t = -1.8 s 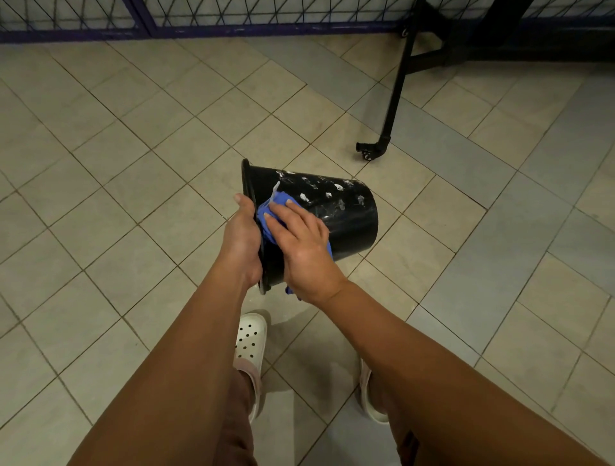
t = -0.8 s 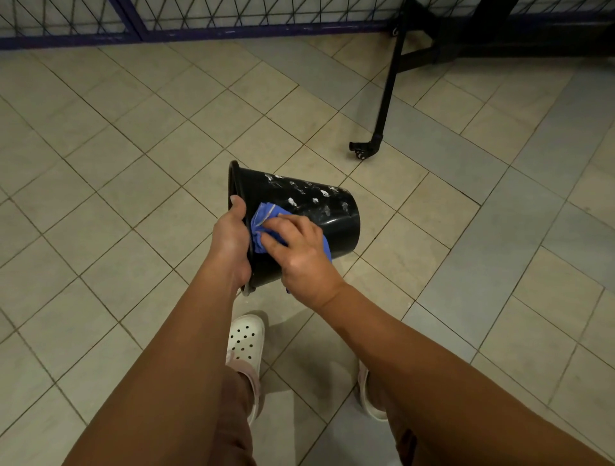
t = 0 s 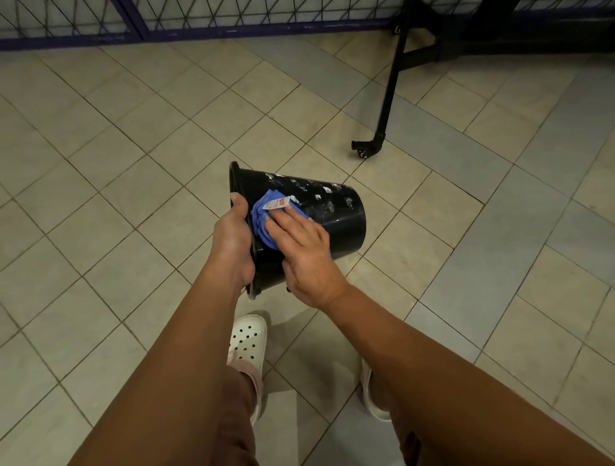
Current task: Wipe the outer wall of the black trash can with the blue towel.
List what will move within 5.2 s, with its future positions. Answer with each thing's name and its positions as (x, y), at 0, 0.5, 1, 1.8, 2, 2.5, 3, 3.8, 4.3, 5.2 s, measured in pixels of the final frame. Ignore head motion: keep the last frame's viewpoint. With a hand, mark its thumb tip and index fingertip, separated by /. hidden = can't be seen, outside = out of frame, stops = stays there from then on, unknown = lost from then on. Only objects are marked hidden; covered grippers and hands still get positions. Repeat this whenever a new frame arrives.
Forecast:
black trash can: (296, 225) (298, 221) (299, 226) (313, 232) (307, 231) (303, 228) (303, 227) (309, 230) (309, 229) (301, 234)
blue towel: (283, 224) (283, 221) (295, 218) (301, 229) (304, 223) (310, 220) (322, 215) (313, 217) (316, 214) (331, 224)
left hand: (236, 192)/(279, 206) (233, 191)/(271, 203) (239, 191)/(273, 204) (243, 197)/(280, 208) (242, 196)/(275, 205) (245, 192)/(272, 207) (243, 191)/(267, 207) (251, 194)/(276, 207) (250, 191)/(274, 206) (247, 193)/(264, 209)
right hand: (287, 252)/(268, 215) (282, 248)/(273, 212) (293, 238)/(282, 204) (293, 238)/(273, 215) (303, 232)/(287, 208) (311, 229)/(298, 203) (324, 226)/(314, 193) (317, 224)/(306, 191) (320, 220)/(309, 186) (338, 228)/(331, 194)

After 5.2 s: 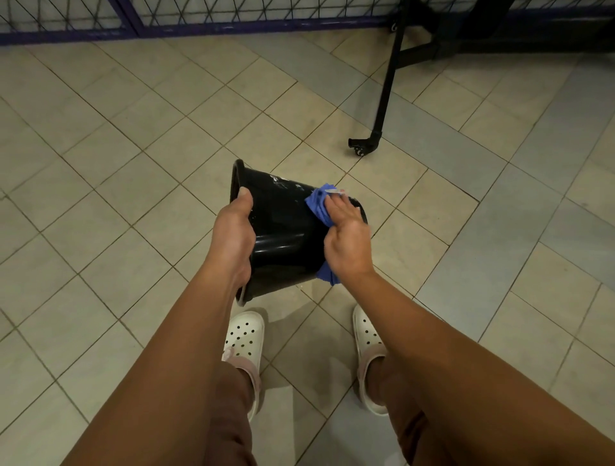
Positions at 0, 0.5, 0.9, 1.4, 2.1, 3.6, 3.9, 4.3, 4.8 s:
black trash can: (299, 231) (295, 237) (294, 237) (296, 238) (299, 248) (307, 255) (308, 253) (304, 246) (299, 252)
blue towel: (328, 221) (338, 238) (336, 231) (339, 232) (343, 244) (301, 243) (303, 240) (298, 243) (290, 247)
left hand: (245, 189)/(262, 205) (250, 193)/(261, 205) (248, 190)/(259, 204) (249, 189)/(261, 205) (246, 195)/(269, 212) (244, 194)/(291, 214) (248, 194)/(291, 213) (239, 194)/(287, 216) (226, 196)/(269, 211)
right hand: (335, 225)/(328, 191) (347, 230)/(339, 201) (347, 222)/(338, 195) (349, 222)/(340, 196) (356, 230)/(343, 208) (292, 238)/(271, 226) (290, 234)/(271, 225) (283, 252)/(263, 246) (299, 247)/(275, 245)

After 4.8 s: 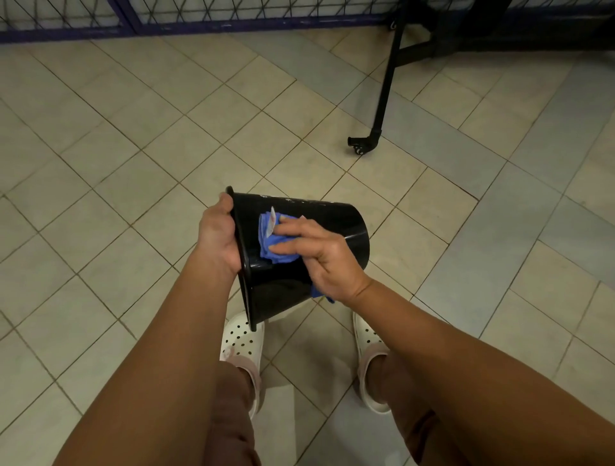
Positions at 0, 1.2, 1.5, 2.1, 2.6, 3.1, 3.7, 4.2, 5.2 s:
black trash can: (300, 251) (303, 241) (301, 232) (309, 228) (309, 231) (311, 235) (316, 233) (312, 232) (310, 233)
blue towel: (290, 246) (288, 236) (286, 222) (298, 214) (307, 217) (309, 221) (306, 221) (307, 220) (319, 219)
left hand: (226, 195)/(270, 210) (229, 174)/(299, 202) (228, 174)/(289, 187) (244, 180)/(295, 183) (248, 183)/(296, 187) (256, 186)/(301, 190) (245, 180)/(299, 183) (249, 178)/(296, 185) (246, 179)/(291, 189)
right hand: (299, 246)/(276, 244) (280, 247)/(261, 224) (277, 224)/(259, 197) (294, 212)/(275, 183) (313, 210)/(292, 182) (311, 213)/(299, 176) (295, 205)/(293, 172) (303, 199)/(302, 173) (319, 196)/(324, 174)

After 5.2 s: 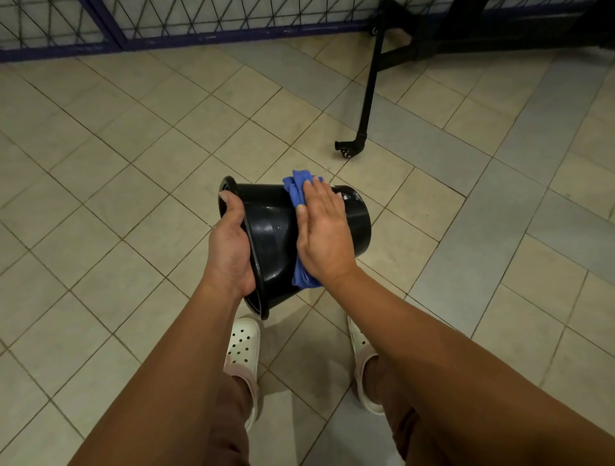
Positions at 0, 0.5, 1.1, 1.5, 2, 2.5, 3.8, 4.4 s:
black trash can: (295, 239) (291, 244) (291, 254) (289, 254) (291, 256) (287, 254) (287, 253) (289, 246)
blue towel: (304, 225) (313, 228) (316, 233) (314, 222) (323, 223) (329, 219) (339, 219) (339, 218)
left hand: (229, 189)/(275, 197) (230, 187)/(267, 202) (256, 226)/(285, 214) (255, 206)/(278, 210) (239, 197)/(275, 214) (236, 193)/(269, 211) (230, 189)/(267, 209) (265, 211)/(287, 210)
right hand: (301, 202)/(307, 180) (311, 209)/(314, 190) (310, 211)/(306, 192) (316, 221)/(316, 195) (323, 213)/(321, 204) (331, 210)/(332, 207) (347, 195)/(346, 185) (344, 195)/(347, 188)

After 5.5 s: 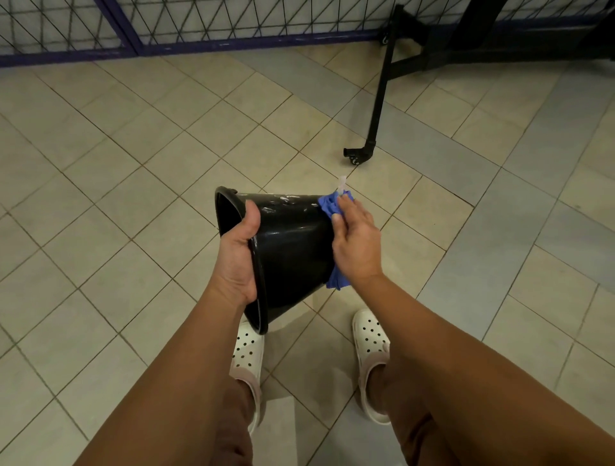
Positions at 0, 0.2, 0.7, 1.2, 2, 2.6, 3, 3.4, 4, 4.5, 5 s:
blue towel: (336, 234) (325, 225) (349, 244) (328, 218) (340, 229) (341, 235) (339, 233) (327, 227) (332, 235) (318, 229) (324, 235)
left hand: (254, 202)/(282, 212) (268, 208)/(296, 212) (286, 213)/(299, 220) (216, 197)/(272, 213) (234, 196)/(272, 206) (245, 198)/(280, 212) (249, 199)/(288, 214) (239, 198)/(277, 212) (230, 197)/(282, 215) (226, 195)/(274, 212) (237, 199)/(281, 217)
right hand: (336, 213)/(339, 194) (323, 216)/(319, 194) (348, 207)/(348, 194) (324, 230)/(321, 213) (339, 205)/(337, 190) (345, 211)/(343, 203) (335, 207)/(332, 193) (325, 214)/(320, 197) (314, 222)/(308, 213) (310, 219)/(308, 207) (318, 215)/(316, 202)

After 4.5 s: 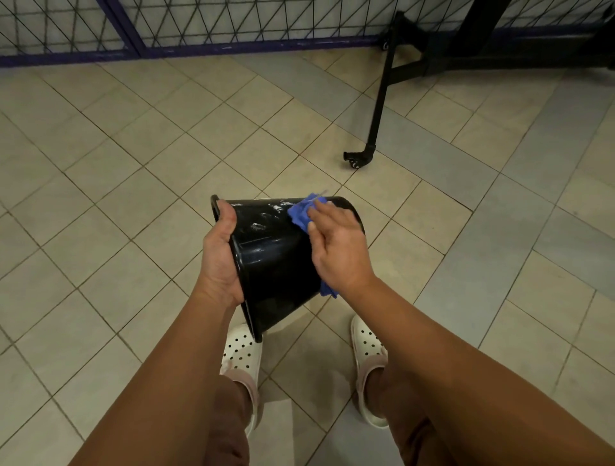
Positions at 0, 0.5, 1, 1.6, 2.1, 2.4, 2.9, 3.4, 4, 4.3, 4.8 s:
black trash can: (289, 257) (296, 261) (303, 267) (309, 266) (301, 272) (303, 273) (303, 279) (305, 277) (309, 264) (308, 255) (299, 238)
blue towel: (317, 232) (322, 238) (327, 250) (328, 250) (311, 242) (320, 253) (306, 250) (302, 252) (307, 243) (314, 239) (296, 237)
left hand: (227, 198)/(274, 214) (237, 201)/(280, 219) (255, 205)/(294, 223) (258, 206)/(298, 227) (233, 199)/(294, 225) (238, 197)/(290, 223) (228, 196)/(297, 225) (221, 196)/(295, 227) (232, 196)/(291, 217) (254, 200)/(296, 211) (224, 189)/(295, 208)
right hand: (310, 222)/(307, 210) (317, 218)/(315, 206) (315, 212)/(311, 210) (311, 216)/(307, 211) (279, 241)/(270, 224) (297, 226)/(293, 212) (273, 238)/(265, 222) (272, 256)/(259, 246) (282, 241)/(266, 238) (288, 223)/(274, 208) (268, 244)/(253, 230)

